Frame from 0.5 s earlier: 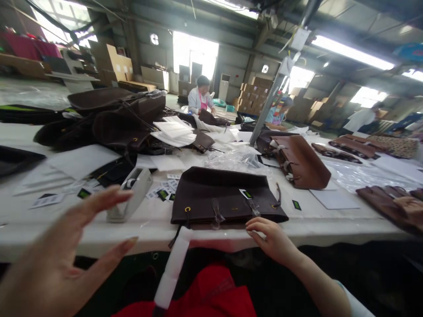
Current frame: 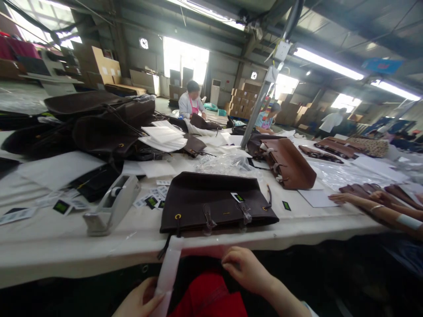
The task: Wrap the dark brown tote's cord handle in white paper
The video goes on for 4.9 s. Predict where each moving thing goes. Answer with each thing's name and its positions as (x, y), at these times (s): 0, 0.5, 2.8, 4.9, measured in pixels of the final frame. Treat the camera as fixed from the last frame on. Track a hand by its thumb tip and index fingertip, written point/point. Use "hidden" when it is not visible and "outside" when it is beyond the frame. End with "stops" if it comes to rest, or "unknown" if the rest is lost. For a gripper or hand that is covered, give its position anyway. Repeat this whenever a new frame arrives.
strap wrapped in white paper: (168, 275) (191, 264) hidden hidden
left hand: (164, 293)/(164, 285) (194, 277)/(193, 279) (206, 205)/(204, 203) (235, 240)/(230, 208)
right hand: (226, 266)/(223, 269) (196, 287)/(188, 258) (195, 217)/(193, 218) unknown

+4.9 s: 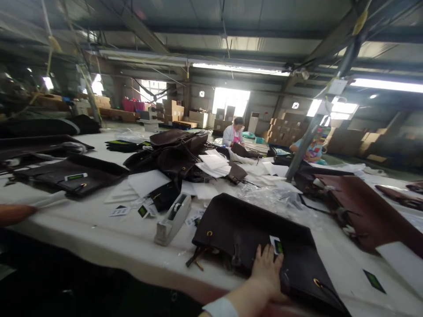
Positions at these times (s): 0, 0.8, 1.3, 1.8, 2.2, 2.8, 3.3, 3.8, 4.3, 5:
dark brown tote bag: (264, 247) (259, 236) (256, 231) stops
dark cord handle with gold tips: (334, 299) hidden hidden outside outside outside outside outside outside outside

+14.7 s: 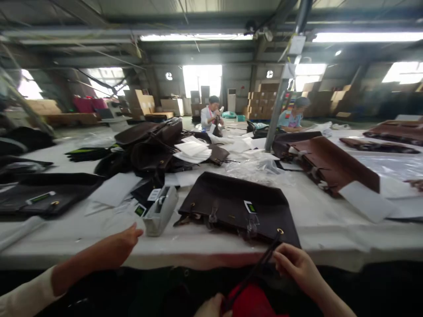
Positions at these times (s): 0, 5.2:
dark cord handle with gold tips: (251, 273) (314, 295)
right hand: (274, 255)/(275, 262) outside

